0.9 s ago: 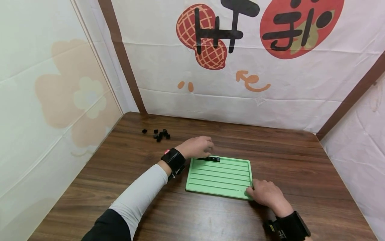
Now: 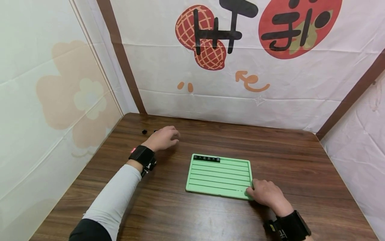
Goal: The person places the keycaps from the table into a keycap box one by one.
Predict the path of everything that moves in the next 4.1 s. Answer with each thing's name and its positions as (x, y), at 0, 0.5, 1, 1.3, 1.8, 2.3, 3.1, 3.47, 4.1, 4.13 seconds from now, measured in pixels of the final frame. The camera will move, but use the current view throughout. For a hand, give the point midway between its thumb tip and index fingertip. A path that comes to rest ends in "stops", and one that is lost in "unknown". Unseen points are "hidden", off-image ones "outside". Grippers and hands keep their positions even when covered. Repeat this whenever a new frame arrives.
black keycap: (155, 137) (155, 137) (155, 137) (156, 136) (156, 136) (159, 132) (173, 133) (179, 137) (197, 142) (198, 142)
left hand: (172, 140) (156, 136) (150, 137) (151, 137) (149, 136) (155, 133) (169, 135) (176, 138) (192, 144) (193, 145)

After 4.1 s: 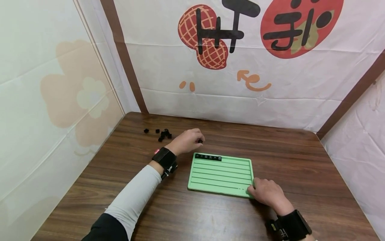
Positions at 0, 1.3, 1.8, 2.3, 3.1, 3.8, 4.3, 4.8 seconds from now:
black keycap: (200, 141) (224, 155) (224, 158) stops
left hand: (195, 143) (218, 158) (218, 160) (217, 160) (210, 152) (185, 141) (168, 140) (158, 141)

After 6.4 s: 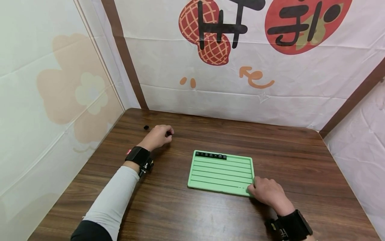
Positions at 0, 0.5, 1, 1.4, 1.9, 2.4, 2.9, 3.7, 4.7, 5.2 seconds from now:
black keycap: (168, 133) (173, 133) (177, 132) (181, 134) (199, 140) (217, 145) (228, 152) (230, 157) stops
left hand: (165, 136) (169, 134) (173, 133) (177, 136) (192, 141) (212, 147) (222, 154) (224, 160) stops

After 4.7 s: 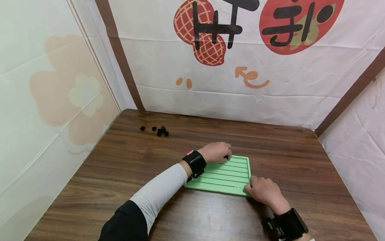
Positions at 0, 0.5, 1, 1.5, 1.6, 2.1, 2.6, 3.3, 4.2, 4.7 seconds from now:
left hand: (220, 160) (220, 160) (219, 158) (200, 145) (195, 143) (179, 137) (167, 133) (164, 132) (162, 134) (165, 132)

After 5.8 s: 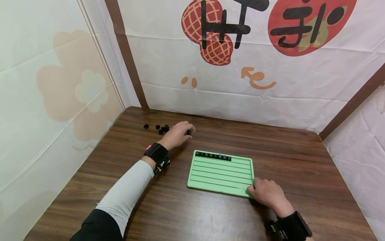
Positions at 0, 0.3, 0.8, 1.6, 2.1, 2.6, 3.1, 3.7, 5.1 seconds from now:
black keycap: (189, 133) (196, 133) (208, 138) (230, 149) (234, 155) (235, 157) stops
left hand: (185, 135) (192, 135) (203, 140) (225, 152) (228, 157) (228, 159) (227, 160) (228, 160) (202, 143)

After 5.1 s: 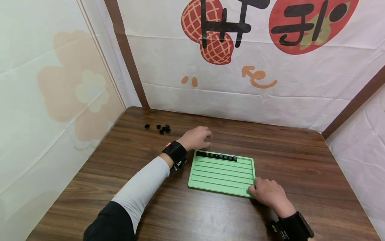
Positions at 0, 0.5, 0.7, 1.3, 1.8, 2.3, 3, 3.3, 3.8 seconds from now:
left hand: (203, 142) (186, 136) (180, 135) (162, 132) (158, 133) (157, 133) (155, 133) (156, 133) (159, 134)

